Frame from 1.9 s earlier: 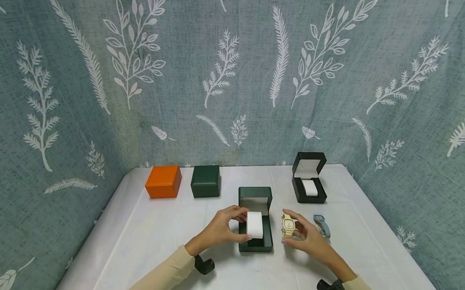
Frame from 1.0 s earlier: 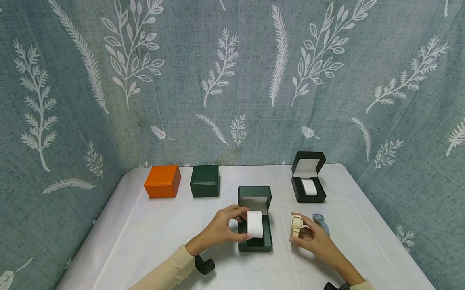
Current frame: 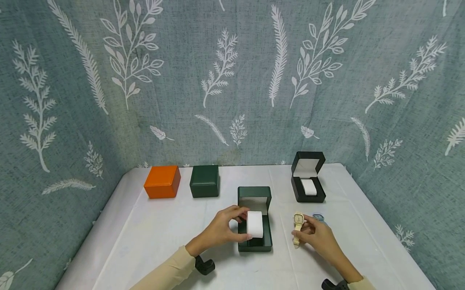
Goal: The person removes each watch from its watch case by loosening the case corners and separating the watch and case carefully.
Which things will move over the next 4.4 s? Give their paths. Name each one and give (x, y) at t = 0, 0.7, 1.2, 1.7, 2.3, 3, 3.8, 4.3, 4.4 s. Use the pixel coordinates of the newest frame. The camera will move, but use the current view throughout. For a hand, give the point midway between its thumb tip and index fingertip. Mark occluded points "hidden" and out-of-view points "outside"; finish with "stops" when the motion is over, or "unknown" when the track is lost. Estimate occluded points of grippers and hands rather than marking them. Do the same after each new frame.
right hand: (290, 222) (292, 219) (294, 222) (290, 219) (272, 222) (261, 225) stops

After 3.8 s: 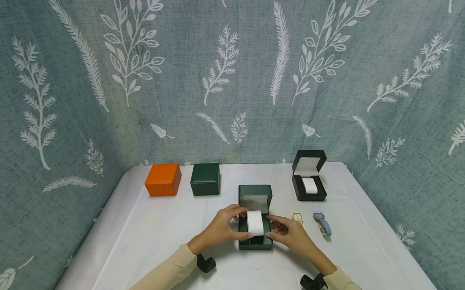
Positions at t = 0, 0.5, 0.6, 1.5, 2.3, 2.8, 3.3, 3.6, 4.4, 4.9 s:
white watch cushion: (255, 223) (255, 224) (255, 225) (255, 226) (254, 227) (254, 227) (254, 227) (254, 221) (267, 195) (273, 188)
green watch box: (255, 217) (255, 217) (255, 217) (255, 218) (255, 217) (255, 217) (255, 217) (254, 211) (267, 185) (273, 178)
left hand: (246, 222) (245, 223) (246, 223) (247, 223) (241, 225) (234, 226) (235, 226) (235, 221) (248, 193) (255, 186)
right hand: (260, 224) (261, 224) (261, 224) (260, 225) (261, 224) (263, 233) (261, 233) (260, 227) (272, 199) (277, 192)

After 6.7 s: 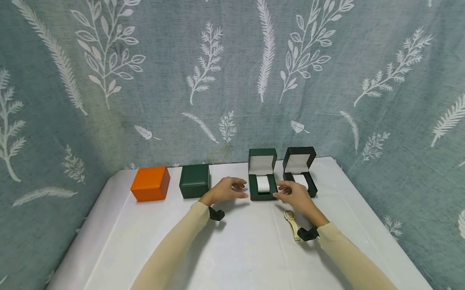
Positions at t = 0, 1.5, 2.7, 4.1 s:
left hand: (241, 188) (229, 238) (183, 191) (176, 176)
right hand: (268, 188) (258, 230) (232, 210) (207, 191)

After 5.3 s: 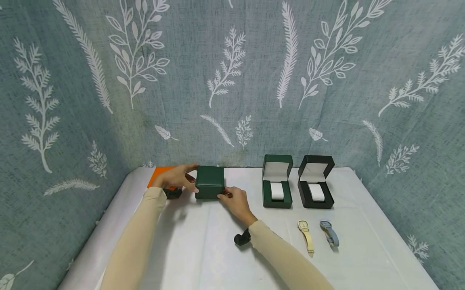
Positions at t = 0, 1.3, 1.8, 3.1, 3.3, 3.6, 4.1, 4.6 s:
green watch box: (210, 182) (221, 196) (229, 205) (245, 232) stops
left hand: (194, 176) (202, 189) (209, 199) (225, 224) (226, 227) (227, 229) stops
right hand: (214, 191) (225, 207) (235, 217) (252, 244) (253, 247) (253, 249) (255, 248) (253, 233)

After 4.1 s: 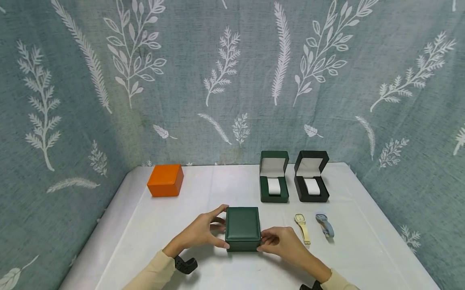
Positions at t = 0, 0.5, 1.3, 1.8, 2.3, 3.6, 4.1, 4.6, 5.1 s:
right hand: (252, 241) (250, 227) (246, 228) (246, 227) (246, 223) (250, 199) (252, 197) (253, 199) (254, 207)

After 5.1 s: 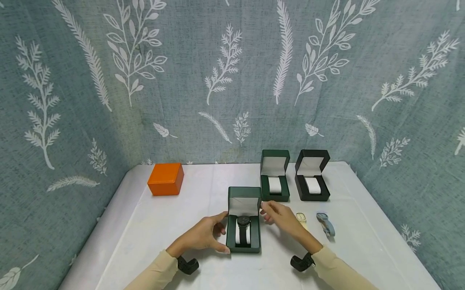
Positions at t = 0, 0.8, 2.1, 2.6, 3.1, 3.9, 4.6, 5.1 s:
left hand: (223, 229) (224, 228) (230, 228) (232, 228) stops
right hand: (255, 206) (248, 226) stops

